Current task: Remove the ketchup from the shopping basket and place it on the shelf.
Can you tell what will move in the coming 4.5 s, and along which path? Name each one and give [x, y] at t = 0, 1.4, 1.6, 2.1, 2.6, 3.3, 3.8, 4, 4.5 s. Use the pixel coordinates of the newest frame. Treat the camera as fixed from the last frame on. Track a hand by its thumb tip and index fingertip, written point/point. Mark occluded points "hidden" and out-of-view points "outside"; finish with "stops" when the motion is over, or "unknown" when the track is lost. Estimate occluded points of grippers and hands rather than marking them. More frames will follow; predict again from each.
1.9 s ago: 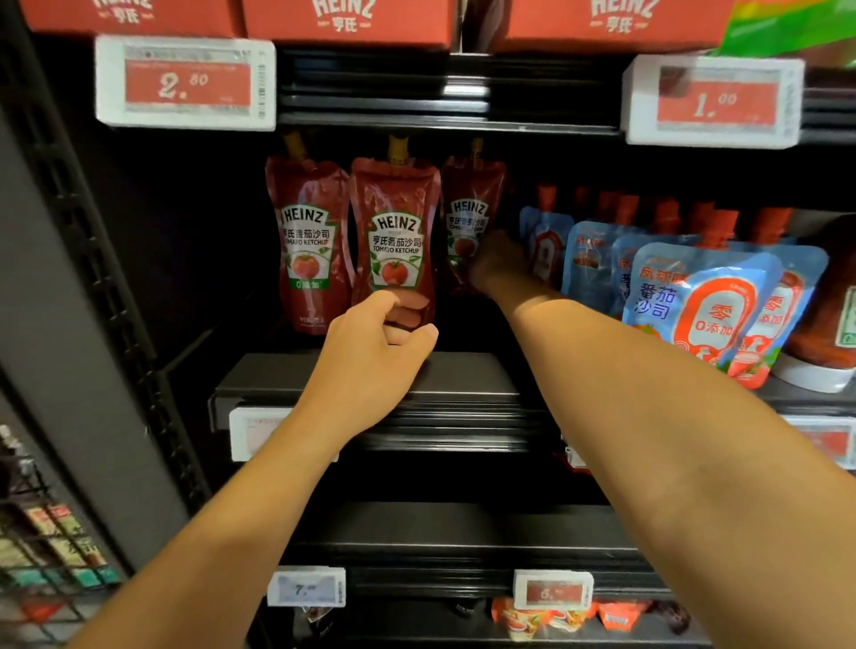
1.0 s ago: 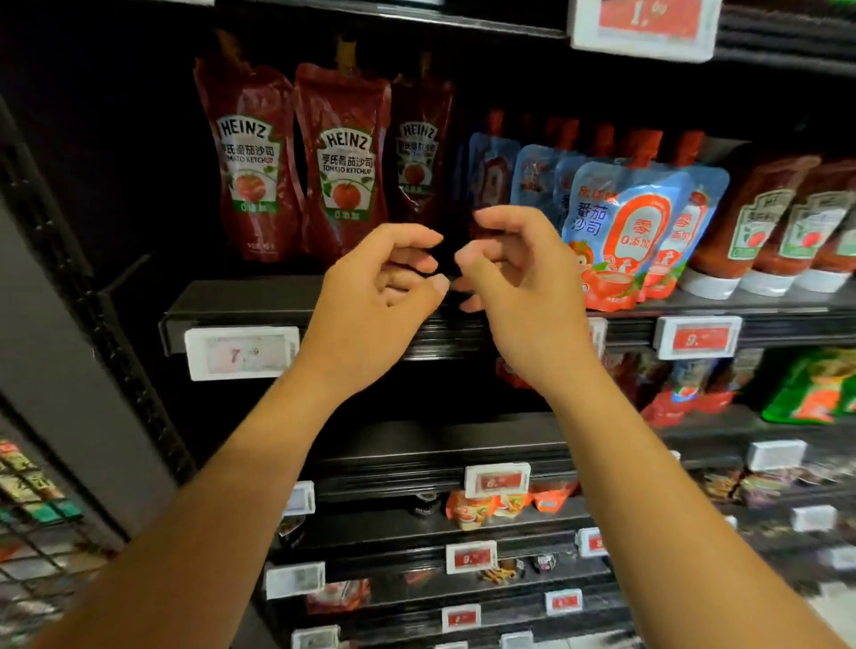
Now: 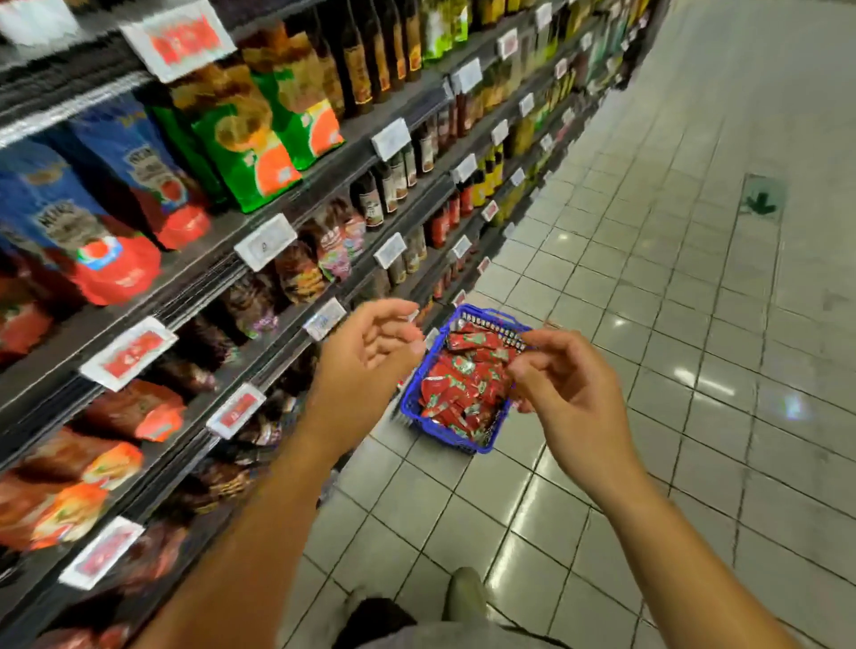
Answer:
red Heinz ketchup pouch: hidden [477, 299] [477, 299] [479, 323] [479, 324] [470, 339] [478, 297] [484, 267] [487, 235]
red Heinz ketchup pouch: [475, 340] [475, 340] [475, 340] [475, 340] [481, 343] [493, 349] [510, 304] [515, 275] [517, 225]
left hand: [419, 346]/[417, 310] [469, 287]/[470, 279] [467, 307]/[467, 301] [477, 325]/[466, 320] [471, 335]/[467, 331] [473, 344]/[470, 347] [485, 301]/[479, 303] [493, 272]/[488, 271] [498, 240]/[488, 232]
right hand: [510, 361]/[517, 344] [519, 300]/[522, 294] [512, 319]/[515, 315] [461, 340]/[458, 343] [463, 342]/[461, 351] [489, 341]/[486, 346] [505, 296]/[503, 299] [510, 270]/[508, 268] [522, 211]/[511, 215]

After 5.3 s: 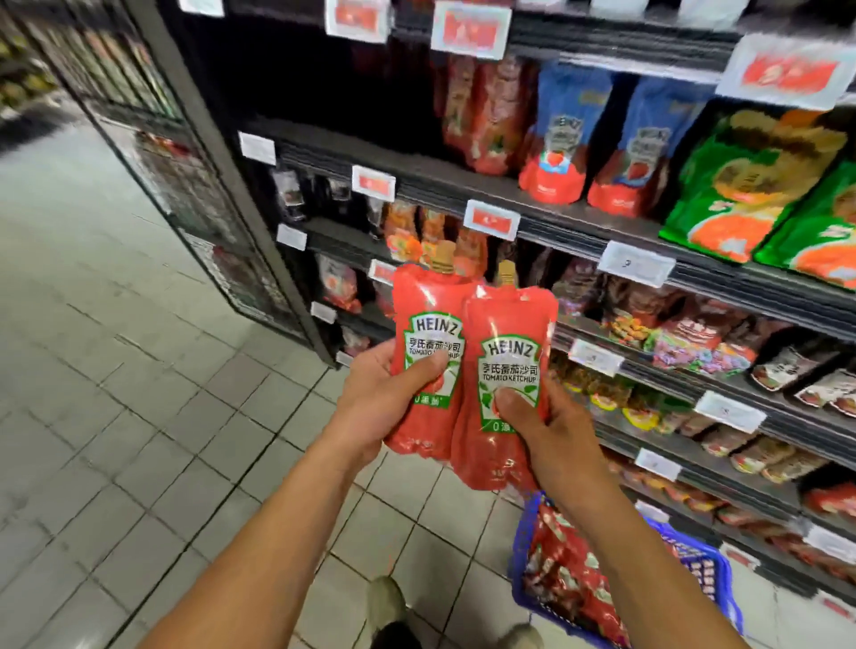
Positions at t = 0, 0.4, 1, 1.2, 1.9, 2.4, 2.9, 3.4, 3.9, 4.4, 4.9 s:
red Heinz ketchup pouch: [431, 359] [233, 281] [112, 144] [134, 66] outside outside outside outside outside outside outside
red Heinz ketchup pouch: [506, 384] [308, 293] [181, 143] [201, 63] outside outside outside outside outside outside hidden
left hand: [451, 353]/[449, 347] [264, 274]/[275, 271] [151, 142]/[164, 139] [168, 67]/[181, 66] outside outside outside outside outside outside outside
right hand: [492, 390]/[488, 374] [323, 303]/[312, 286] [217, 168]/[202, 150] [232, 93]/[222, 74] outside outside outside outside outside outside outside

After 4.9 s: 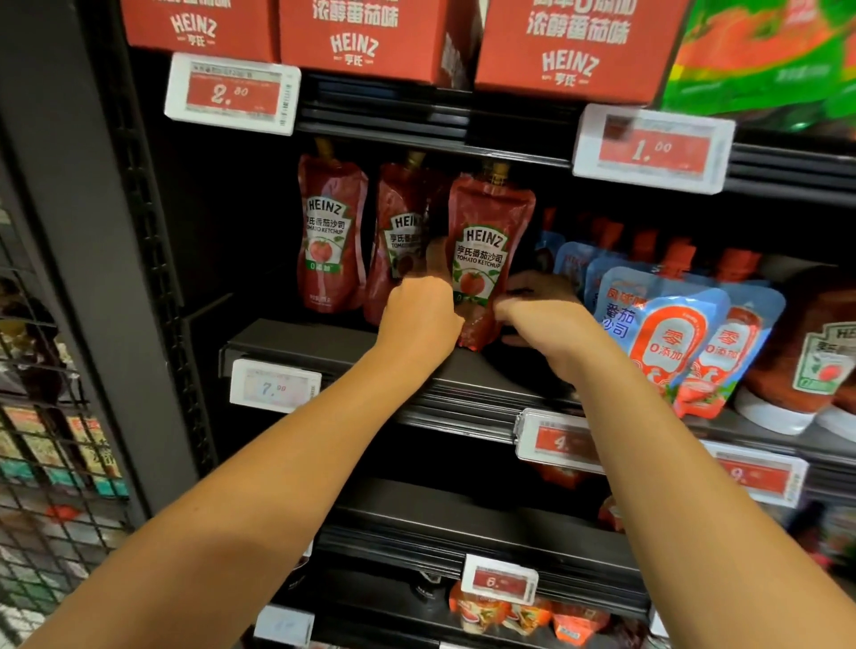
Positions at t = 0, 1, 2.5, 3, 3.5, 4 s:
red Heinz ketchup pouch: [483, 258] [471, 239] [595, 319] hidden hidden hidden
left hand: [448, 310]/[433, 305] [486, 326]/[467, 261] outside outside outside outside
right hand: [489, 310]/[484, 297] [484, 264]/[483, 262] outside unknown

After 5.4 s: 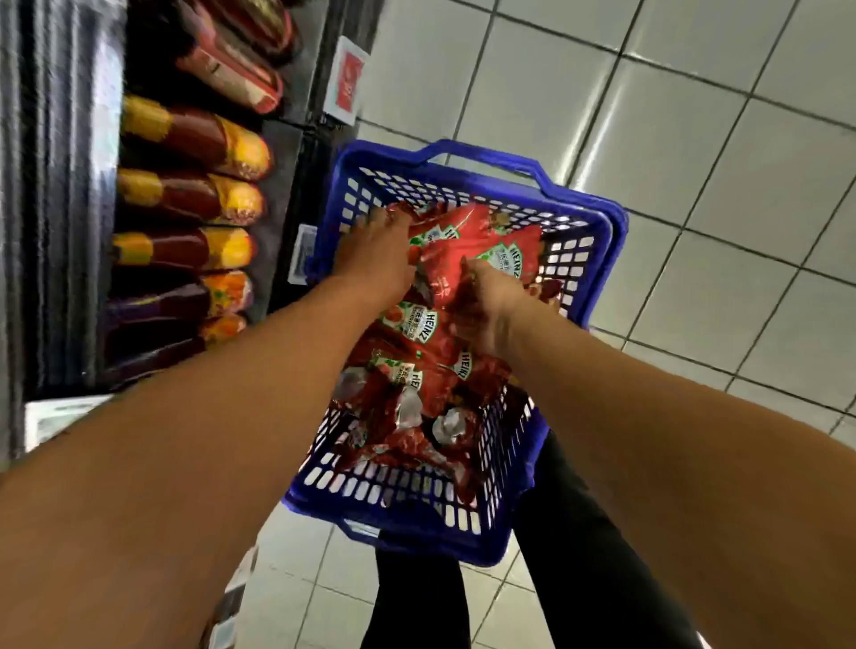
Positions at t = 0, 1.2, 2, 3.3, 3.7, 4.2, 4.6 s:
red Heinz ketchup pouch: [439, 231] [406, 496] hidden hidden hidden hidden hidden
red Heinz ketchup pouch: [492, 262] [569, 552] hidden hidden hidden hidden hidden
left hand: [411, 268]/[402, 220] [425, 589]/[419, 484] unknown
right hand: [461, 264]/[448, 285] [575, 595]/[544, 533] unknown

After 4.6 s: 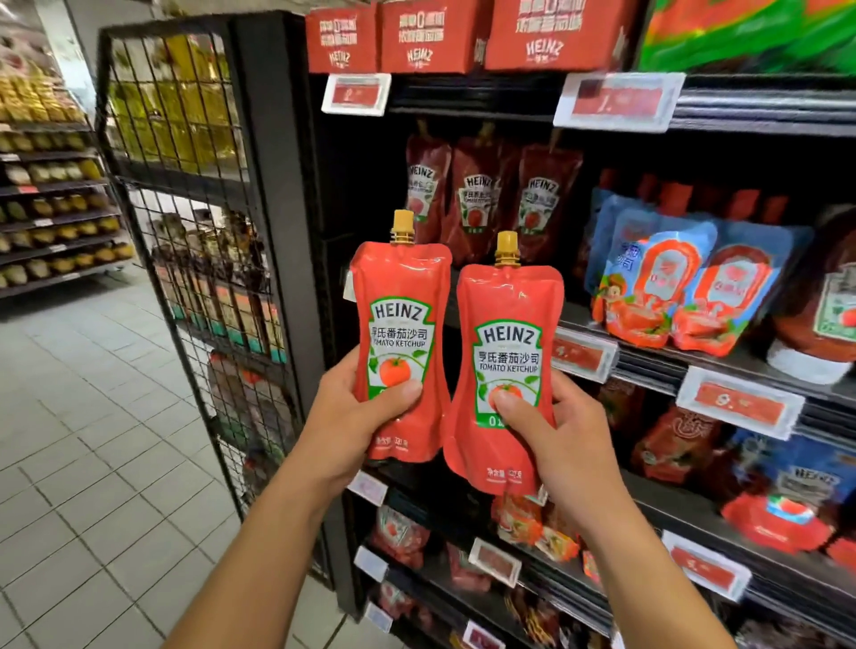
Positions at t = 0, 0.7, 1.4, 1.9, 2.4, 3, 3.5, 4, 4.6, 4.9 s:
red Heinz ketchup pouch: [400, 348] [370, 211] [388, 195] [392, 199] [394, 193] [399, 195] [392, 191] [366, 188] hidden hidden
red Heinz ketchup pouch: [504, 375] [435, 248] [467, 215] [471, 211] [511, 212] [520, 211] [518, 210] [449, 198] hidden hidden
left hand: [420, 381]/[413, 338] [391, 233]/[399, 218] [412, 226]/[402, 207] [425, 242]/[388, 192] [421, 237]/[385, 224] [422, 239]/[387, 223] [412, 227]/[377, 203] [440, 278]/[436, 261] [634, 614]/[636, 609] outside
right hand: [494, 390]/[492, 363] [447, 266]/[449, 258] [468, 232]/[478, 222] [465, 256]/[490, 233] [501, 254]/[537, 238] [503, 241]/[536, 228] [506, 242]/[550, 246] [487, 294]/[483, 287] outside outside

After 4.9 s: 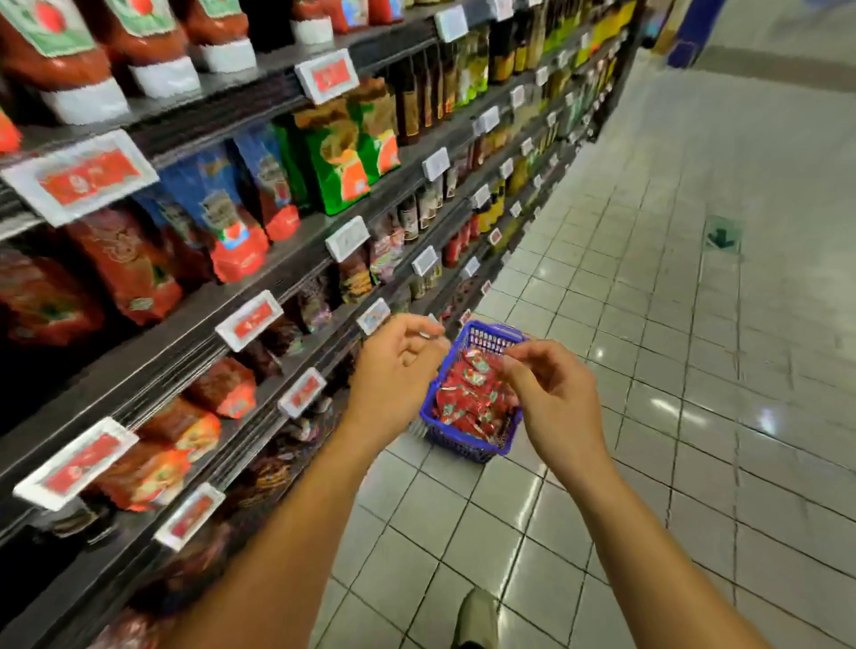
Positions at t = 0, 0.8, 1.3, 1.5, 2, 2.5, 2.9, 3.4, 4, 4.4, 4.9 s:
red Heinz ketchup pouch: hidden hidden [460, 395] [460, 395] [460, 395] [460, 395] [458, 393] [458, 388] [461, 379] [452, 367] [462, 367]
red Heinz ketchup pouch: hidden hidden [469, 374] [469, 374] [469, 374] [469, 374] [469, 373] [471, 370] [464, 351] [460, 353] [476, 358]
left hand: [440, 343]/[439, 336] [524, 302]/[526, 295] [484, 290]/[482, 291] [475, 292]/[474, 295] [467, 351]/[467, 351] [450, 388]/[449, 390] [451, 382]/[443, 394] [468, 389]/[446, 395] [468, 381]/[462, 374] [451, 358]/[437, 362] [469, 364]/[463, 381]
right hand: [502, 360]/[504, 360] [583, 312]/[585, 311] [538, 294]/[536, 291] [528, 297]/[527, 294] [511, 339]/[509, 337] [488, 380]/[488, 381] [474, 376]/[473, 385] [473, 373]/[481, 383] [473, 361]/[471, 360] [453, 361]/[461, 366] [475, 364]/[473, 364]

